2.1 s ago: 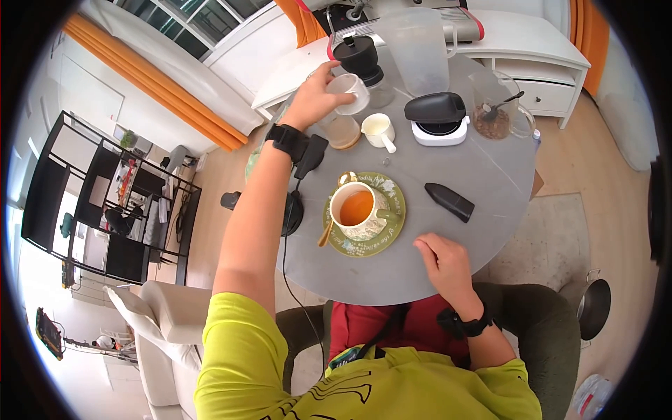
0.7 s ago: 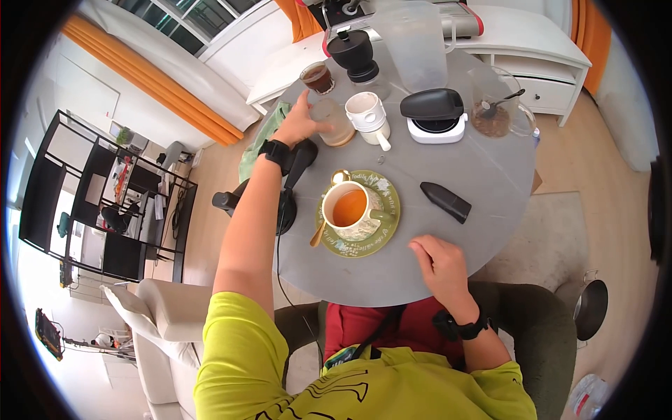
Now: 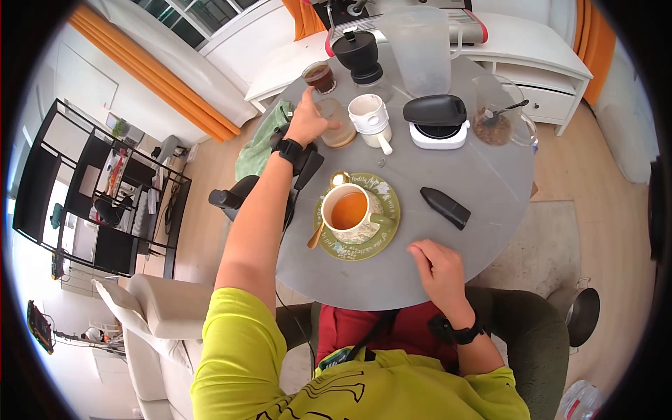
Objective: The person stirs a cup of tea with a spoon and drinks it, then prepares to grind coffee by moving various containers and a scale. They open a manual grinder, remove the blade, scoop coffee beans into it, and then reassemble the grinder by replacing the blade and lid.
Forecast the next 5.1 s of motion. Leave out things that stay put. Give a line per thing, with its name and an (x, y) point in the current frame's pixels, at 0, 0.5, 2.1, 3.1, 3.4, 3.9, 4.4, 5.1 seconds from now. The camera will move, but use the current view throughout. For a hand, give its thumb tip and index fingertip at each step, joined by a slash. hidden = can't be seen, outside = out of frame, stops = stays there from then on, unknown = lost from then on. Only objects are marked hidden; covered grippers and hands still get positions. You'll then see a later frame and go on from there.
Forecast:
white cup-shaped filter top: (368, 113) (368, 113) (368, 113) (368, 113) (368, 113) (370, 113) (339, 79) (319, 99)
frosted glass tumbler: (335, 123) (327, 112) (327, 116) (335, 122) (335, 127) stops
left hand: (340, 127)/(310, 88) (334, 110)/(303, 79) (332, 113)/(299, 81) (339, 121)/(310, 88) (342, 124)/(313, 83) (371, 127)/(356, 76) (348, 82)/(309, 48) (325, 103)/(291, 73)

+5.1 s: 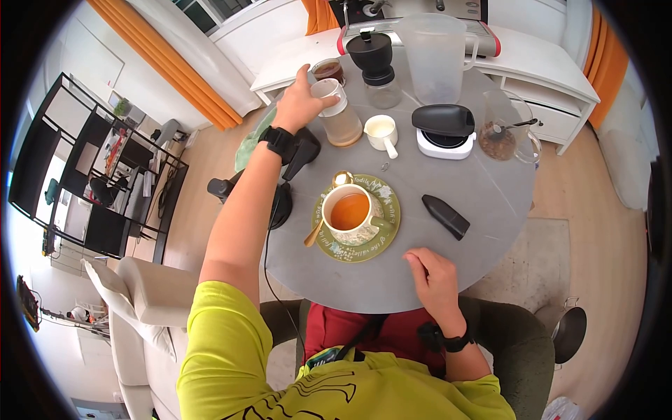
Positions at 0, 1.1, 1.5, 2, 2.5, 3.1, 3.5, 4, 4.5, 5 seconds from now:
black measuring scoop: (513, 126) (513, 126) (513, 126) (513, 126) (513, 126) (513, 126) (513, 126) (524, 117) (504, 120) (514, 115)
left hand: (335, 101)/(303, 67) (305, 158)/(288, 185) (277, 254)/(260, 274) (279, 273)/(261, 287) (276, 273)/(265, 284) (280, 277)/(279, 265) (248, 242)/(257, 240) (241, 240)/(245, 246) (262, 250)/(269, 247) (269, 254)/(276, 249)
right hand: (410, 257)/(412, 257) (409, 258)/(411, 259) (408, 256)/(410, 256) (408, 250)/(411, 251) (410, 248)/(409, 251) (464, 212)/(455, 215) (541, 113)/(548, 117) (544, 103)/(543, 102) (523, 104)/(524, 106) (548, 119)/(541, 117)

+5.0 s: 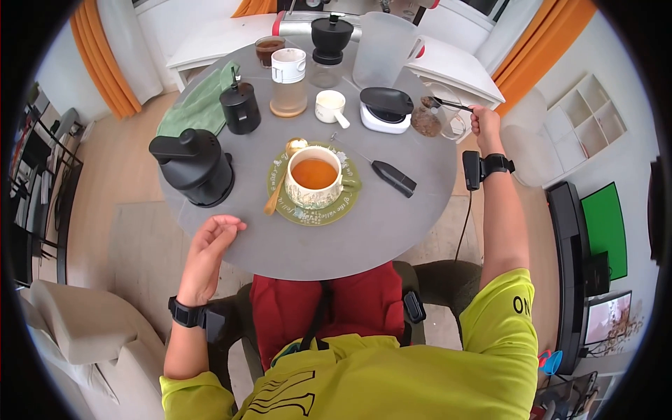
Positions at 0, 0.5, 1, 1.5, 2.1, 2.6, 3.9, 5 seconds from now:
black measuring scoop: (447, 103) (448, 91) (409, 92) (418, 81) (442, 108) stops
left hand: (232, 227)/(238, 221) (234, 228)/(239, 223) (233, 228)/(237, 222) (235, 228)/(239, 222) (236, 228)/(239, 222) (237, 228)/(240, 223) (237, 229)/(242, 225) (247, 232)/(250, 228)
right hand: (474, 108)/(469, 106) (478, 102)/(472, 96) (435, 85)/(432, 85) (438, 80)/(438, 77) (458, 98)/(458, 99) (402, 110)/(406, 77) (384, 120)/(393, 85) (432, 172)/(423, 185)

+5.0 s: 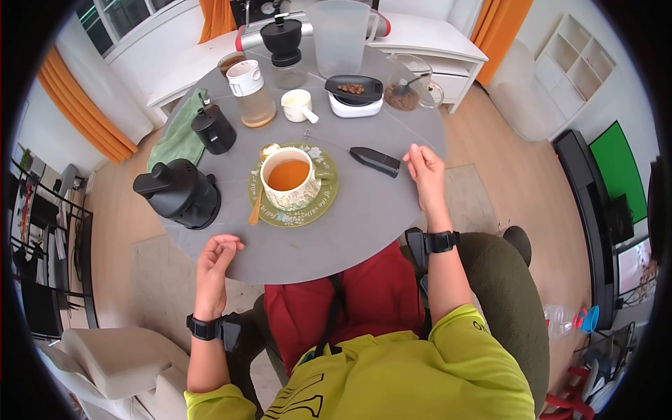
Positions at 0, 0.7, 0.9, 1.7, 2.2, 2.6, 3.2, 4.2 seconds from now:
black oval dosing tray: (354, 88) (354, 88) (354, 88) (348, 88) (348, 86) outside outside (350, 84)
left hand: (234, 245)/(237, 241) (237, 246)/(241, 243) (234, 243)/(239, 240) (228, 242)/(231, 238) (227, 242)/(230, 238) stops
right hand: (412, 146)/(406, 161) (413, 144)/(407, 161) (414, 144)/(408, 160) (356, 103)/(350, 68) (350, 96)/(349, 62) (358, 8)/outside outside (353, 97)/(349, 65)

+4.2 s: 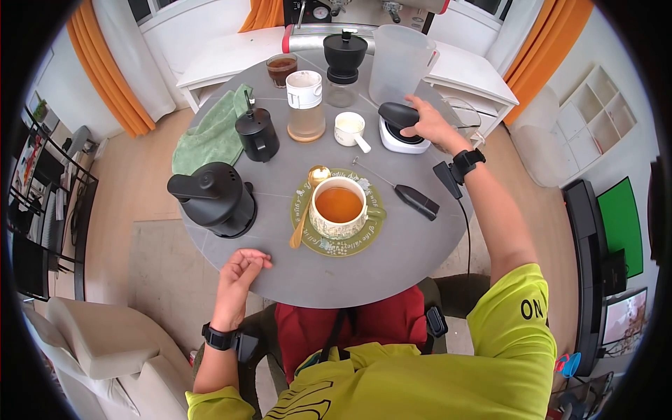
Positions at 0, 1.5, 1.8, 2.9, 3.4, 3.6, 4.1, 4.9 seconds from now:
black measuring scoop: (466, 127) (458, 124) (463, 127) (464, 126) (473, 118) (473, 112) (438, 112) (456, 94)
right hand: (406, 133)/(406, 99) (470, 113)/(470, 114) (475, 112)/(472, 112) (485, 120)/(480, 122) (500, 124)/(495, 124) (502, 121)/(496, 120) (467, 108)/(464, 110) (487, 96)/(486, 98)

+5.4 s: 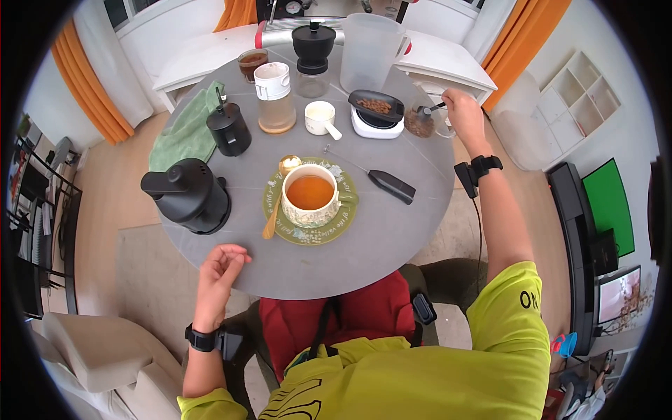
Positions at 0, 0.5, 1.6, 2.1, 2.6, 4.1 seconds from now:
black measuring scoop: (434, 108) (438, 106) (401, 91) (449, 73) (444, 108) (438, 110)
right hand: (446, 96)/(447, 95) (463, 101)/(459, 103) (422, 87)/(423, 84) (479, 79)/(476, 80) (462, 96)/(461, 102) (443, 159)/(431, 177)

